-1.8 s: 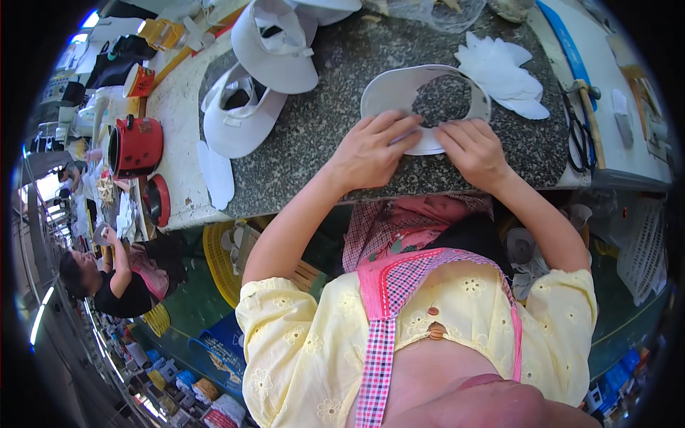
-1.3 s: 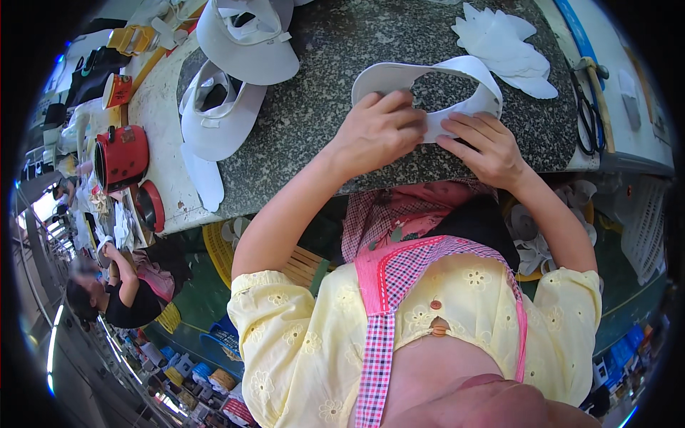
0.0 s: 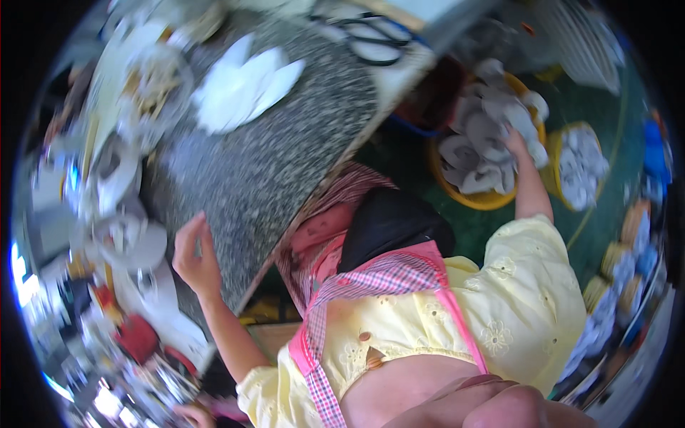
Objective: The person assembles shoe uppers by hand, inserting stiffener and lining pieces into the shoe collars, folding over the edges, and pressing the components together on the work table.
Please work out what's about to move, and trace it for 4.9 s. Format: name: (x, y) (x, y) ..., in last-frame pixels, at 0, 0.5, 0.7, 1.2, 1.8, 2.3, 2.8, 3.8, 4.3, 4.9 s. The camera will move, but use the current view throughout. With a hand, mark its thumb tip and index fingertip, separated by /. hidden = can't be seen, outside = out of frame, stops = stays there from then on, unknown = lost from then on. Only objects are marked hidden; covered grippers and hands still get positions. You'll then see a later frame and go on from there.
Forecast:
white shoe upper: (128, 242) (128, 242) (128, 242) (123, 118) (180, 211) (196, 210) (196, 210) (196, 210) (206, 200) (203, 208)
white shoe upper: (150, 291) (149, 290) (149, 291) (133, 279) (148, 271) stops
white crescent-shaped toe stiffener: hidden hidden hidden hidden hidden (239, 86) (291, 185) (238, 203) (271, 129) (255, 140)
left hand: (203, 225)/(202, 215) (130, 277)/(115, 277) (113, 264)/(100, 262) (148, 255)/(148, 262) (197, 224)/(177, 215) (208, 126)/(197, 105) (216, 125)/(204, 98) (229, 233)/(228, 235) (226, 180)/(220, 166) (231, 215)/(225, 212)
right hand: (498, 136)/(502, 121) (447, 20)/(459, 4) (168, 228)/(133, 217) (134, 58)/(118, 84) (210, 162)/(198, 157) (237, 62)/(235, 46) (320, 199)/(308, 197) (242, 171)/(251, 158) (264, 102)/(263, 88) (239, 185)/(215, 181)

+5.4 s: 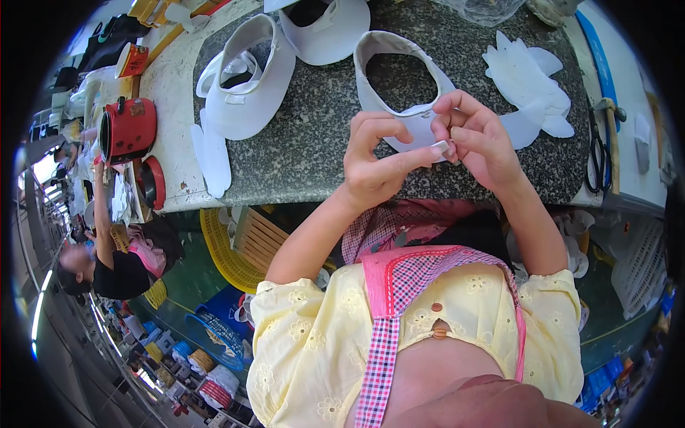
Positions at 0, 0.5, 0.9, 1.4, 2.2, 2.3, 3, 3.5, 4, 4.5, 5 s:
white shoe upper: (405, 90) (410, 95) (406, 94) (409, 93) (412, 94) (412, 94) (409, 87) (423, 75) (452, 141) (426, 104) (442, 66)
white crescent-shaped toe stiffener: (519, 128) (519, 128) (519, 128) (513, 128) (440, 130) (433, 129) (423, 122) (442, 114) (464, 198) hidden hidden
left hand: (418, 160)/(436, 155) (400, 144)/(406, 124) (405, 142)/(416, 122) (401, 144)/(421, 119) (408, 143)/(403, 145) (405, 139)/(395, 143) (401, 135)/(376, 133) (401, 122)/(399, 104) (303, 123)/(291, 95) (378, 76)/(362, 36) (444, 131)/(396, 50)
right hand: (453, 131)/(435, 107) (441, 114)/(447, 93) (430, 116)/(435, 96) (531, 110)/(542, 85) (469, 122)/(470, 103) (461, 118)/(463, 97) (448, 114)/(456, 94) (471, 83)/(482, 67) (492, 155)/(477, 130) (474, 99)/(480, 80) (478, 59)/(462, 39)

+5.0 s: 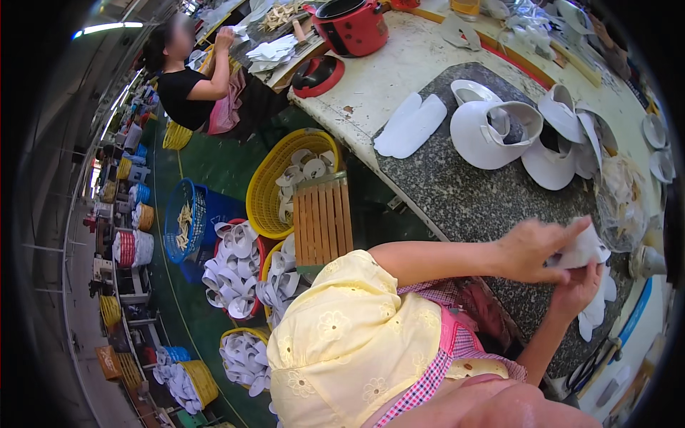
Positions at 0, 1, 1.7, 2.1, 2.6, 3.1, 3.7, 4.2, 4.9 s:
white shoe upper: (580, 246) (589, 239) (571, 257) (574, 255) (600, 254) (595, 258) (579, 274) (587, 256) (564, 240)
left hand: (559, 277)/(582, 223) (562, 208)/(561, 208) (554, 230)/(546, 232) (567, 238)/(559, 232) (598, 236)/(600, 231) (594, 254)/(591, 243) (601, 238)/(595, 239) (566, 189)/(568, 180) (379, 156)/(387, 146)
right hand: (591, 258)/(593, 241) (570, 276)/(579, 270) (555, 276)/(571, 252) (566, 274)/(567, 249) (599, 285)/(602, 254) (624, 295)/(618, 258) (601, 289)/(602, 266) (554, 263)/(563, 255) (569, 271)/(575, 266)

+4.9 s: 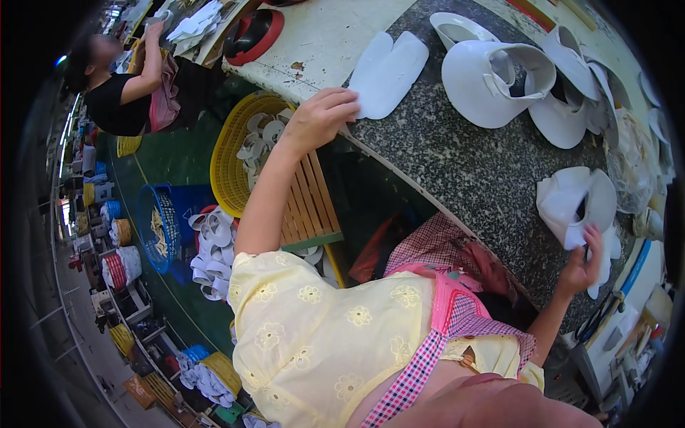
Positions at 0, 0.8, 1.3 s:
white oblong heel stiffener strip: (369, 73) hidden outside
right hand: (580, 239)/(585, 233) (402, 156)/(402, 113) (403, 158)/(403, 116)

